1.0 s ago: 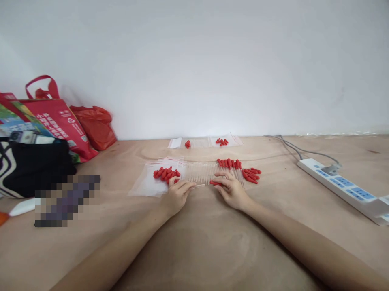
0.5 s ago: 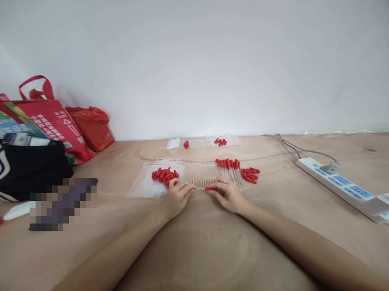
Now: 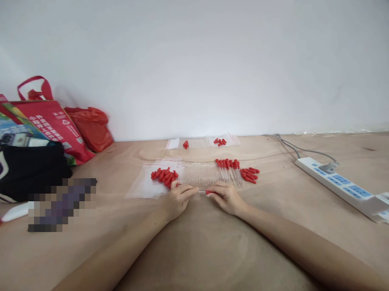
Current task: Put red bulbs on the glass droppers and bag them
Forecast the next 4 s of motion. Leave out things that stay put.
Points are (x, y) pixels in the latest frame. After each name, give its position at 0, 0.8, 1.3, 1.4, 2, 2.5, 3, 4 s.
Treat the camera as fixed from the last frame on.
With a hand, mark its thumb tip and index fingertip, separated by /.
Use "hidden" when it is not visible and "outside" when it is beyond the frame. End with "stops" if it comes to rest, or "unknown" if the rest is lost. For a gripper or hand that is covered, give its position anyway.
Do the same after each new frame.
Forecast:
red rubber bulb: (210, 192) (210, 196) (210, 196) (210, 191) (232, 154) (227, 162) hidden hidden
clear glass dropper tube: (201, 192) (201, 195) (201, 196) (202, 192) (237, 163) hidden hidden hidden
left hand: (191, 192)/(199, 192) (191, 195)/(201, 197) (196, 196)/(203, 198) (198, 195)/(203, 195) (203, 196)/(205, 192) (202, 196)/(203, 195) (190, 186)/(189, 184) (176, 176)/(175, 175)
right hand: (209, 195)/(203, 194) (208, 200)/(205, 199) (207, 199)/(204, 199) (206, 196)/(204, 193) (232, 158)/(234, 154) (227, 168)/(227, 169) (227, 170)/(228, 175) (224, 176)/(225, 177)

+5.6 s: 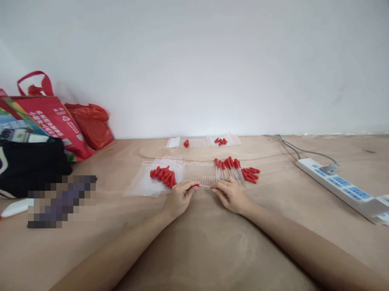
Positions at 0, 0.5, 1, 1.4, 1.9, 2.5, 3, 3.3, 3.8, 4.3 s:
red rubber bulb: (195, 186) (198, 194) (200, 198) (198, 189) (226, 162) hidden hidden hidden hidden hidden
clear glass dropper tube: (206, 186) (208, 193) (208, 197) (207, 191) (231, 170) hidden hidden hidden hidden hidden
red rubber bulb: hidden hidden hidden hidden hidden hidden hidden hidden (172, 178) (196, 184)
clear glass dropper tube: hidden hidden hidden hidden hidden hidden hidden (225, 171) (221, 183) (211, 181)
left hand: (197, 186)/(201, 186) (200, 195)/(204, 196) (202, 200)/(205, 201) (197, 191)/(201, 184) (189, 184)/(186, 171) (173, 173)/(170, 171) (175, 178)/(171, 176) (175, 179)/(173, 178) (178, 183)/(175, 183) (198, 187)/(194, 184)
right hand: (215, 190)/(211, 191) (217, 193)/(211, 194) (213, 197)/(211, 201) (214, 190)/(211, 194) (231, 169)/(229, 167) (224, 173)/(225, 176) (224, 173)/(226, 178) (229, 179)/(231, 180) (222, 185)/(221, 186) (222, 186)/(215, 183)

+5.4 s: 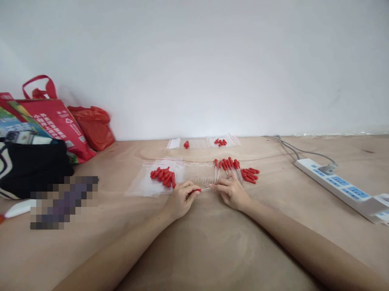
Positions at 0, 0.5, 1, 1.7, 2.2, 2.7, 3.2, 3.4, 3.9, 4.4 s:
red rubber bulb: (197, 191) (197, 192) (199, 194) (201, 189) (222, 162) hidden hidden hidden hidden hidden
clear glass dropper tube: (207, 189) (208, 192) (209, 193) (208, 189) (226, 171) hidden hidden hidden hidden hidden
red rubber bulb: hidden hidden hidden hidden hidden hidden (164, 172) (164, 172) (194, 178) (196, 184)
clear glass dropper tube: hidden hidden hidden hidden hidden hidden hidden hidden (214, 173) (208, 183)
left hand: (198, 191)/(201, 193) (199, 193)/(201, 194) (202, 195)/(203, 197) (201, 190)/(204, 188) (174, 175)/(172, 171) (169, 178)/(168, 174) (167, 177)/(166, 175) (167, 175)/(165, 177) (189, 178)/(193, 174) (198, 185)/(201, 184)
right hand: (219, 189)/(209, 189) (218, 191)/(210, 191) (214, 193)/(211, 196) (211, 191)/(208, 192) (226, 169)/(226, 167) (219, 166)/(221, 173) (221, 170)/(219, 174) (222, 172)/(219, 171) (227, 181)/(217, 174) (215, 185)/(212, 186)

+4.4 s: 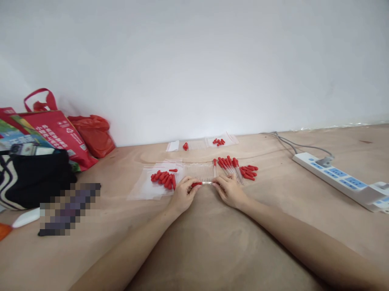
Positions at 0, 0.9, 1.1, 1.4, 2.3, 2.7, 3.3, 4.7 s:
red rubber bulb: (197, 184) (198, 189) (199, 190) (201, 190) (217, 162) hidden hidden hidden
clear glass dropper tube: (208, 183) (208, 187) (209, 189) (209, 189) (220, 171) hidden hidden hidden
red rubber bulb: hidden hidden hidden hidden hidden hidden (172, 173) (199, 185)
clear glass dropper tube: hidden hidden hidden hidden hidden hidden (220, 170) (211, 183)
left hand: (199, 185)/(202, 184) (202, 189)/(203, 191) (202, 191)/(204, 192) (202, 190)/(205, 191) (192, 181)/(192, 173) (172, 172)/(172, 172) (172, 174)/(176, 173) (199, 186)/(201, 186)
right hand: (215, 184)/(212, 185) (213, 188)/(210, 189) (213, 189)/(210, 192) (211, 189)/(209, 192) (220, 168)/(218, 170) (219, 170)/(221, 173) (222, 174)/(227, 175) (220, 185)/(216, 186)

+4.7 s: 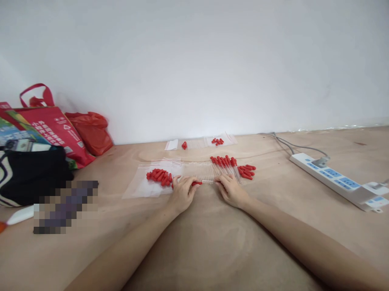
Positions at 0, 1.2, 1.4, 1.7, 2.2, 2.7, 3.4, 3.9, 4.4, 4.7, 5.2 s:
red rubber bulb: (197, 184) (198, 192) (199, 192) (201, 194) (207, 166) (220, 162) hidden hidden hidden hidden hidden
clear glass dropper tube: (209, 182) (209, 190) (210, 191) (209, 193) (216, 173) (226, 170) hidden hidden hidden hidden hidden
red rubber bulb: hidden hidden hidden hidden hidden hidden (173, 179) (184, 173) (198, 185) (199, 186) (201, 192)
left hand: (197, 184)/(199, 185) (202, 191)/(202, 194) (202, 193)/(202, 195) (203, 194)/(204, 196) (192, 182)/(190, 175) (174, 191)/(169, 181) (178, 182)/(171, 185) (186, 176)/(185, 178) (198, 187)/(201, 186) (200, 187)/(203, 187) (203, 192)/(205, 194)
right hand: (218, 184)/(214, 185) (216, 190)/(212, 192) (215, 191)/(212, 194) (212, 191)/(212, 198) (220, 175)/(219, 177) (224, 167)/(225, 169) (218, 168)/(217, 168) (219, 168)/(218, 169) (227, 187)/(215, 182) (221, 188)/(210, 185) (217, 190)/(212, 189)

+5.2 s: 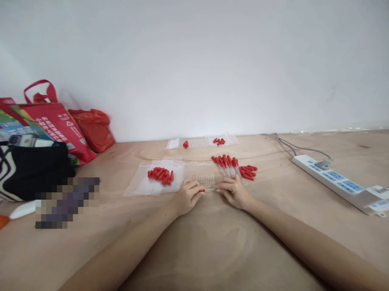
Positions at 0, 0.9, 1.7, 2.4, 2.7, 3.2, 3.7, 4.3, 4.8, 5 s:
red rubber bulb: (202, 191) (202, 195) (211, 168) (213, 161) hidden hidden hidden hidden hidden hidden
clear glass dropper tube: (211, 190) (210, 194) (219, 176) (216, 170) hidden hidden hidden hidden hidden hidden
red rubber bulb: hidden hidden hidden hidden hidden hidden (167, 165) (200, 185) (195, 182) (196, 184)
clear glass dropper tube: hidden hidden hidden hidden hidden hidden (216, 179) (210, 183) (207, 184) (207, 182)
left hand: (204, 191)/(206, 193) (205, 195)/(206, 199) (195, 180)/(192, 171) (170, 166)/(170, 167) (174, 172)/(170, 174) (173, 171)/(170, 175) (171, 164)/(170, 168) (201, 186)/(203, 186) stops
right hand: (218, 189)/(212, 189) (214, 193)/(212, 197) (219, 177)/(216, 176) (215, 170)/(216, 171) (216, 171)/(217, 174) (213, 171)/(216, 173) (216, 179)/(217, 182) (217, 186)/(211, 186) stops

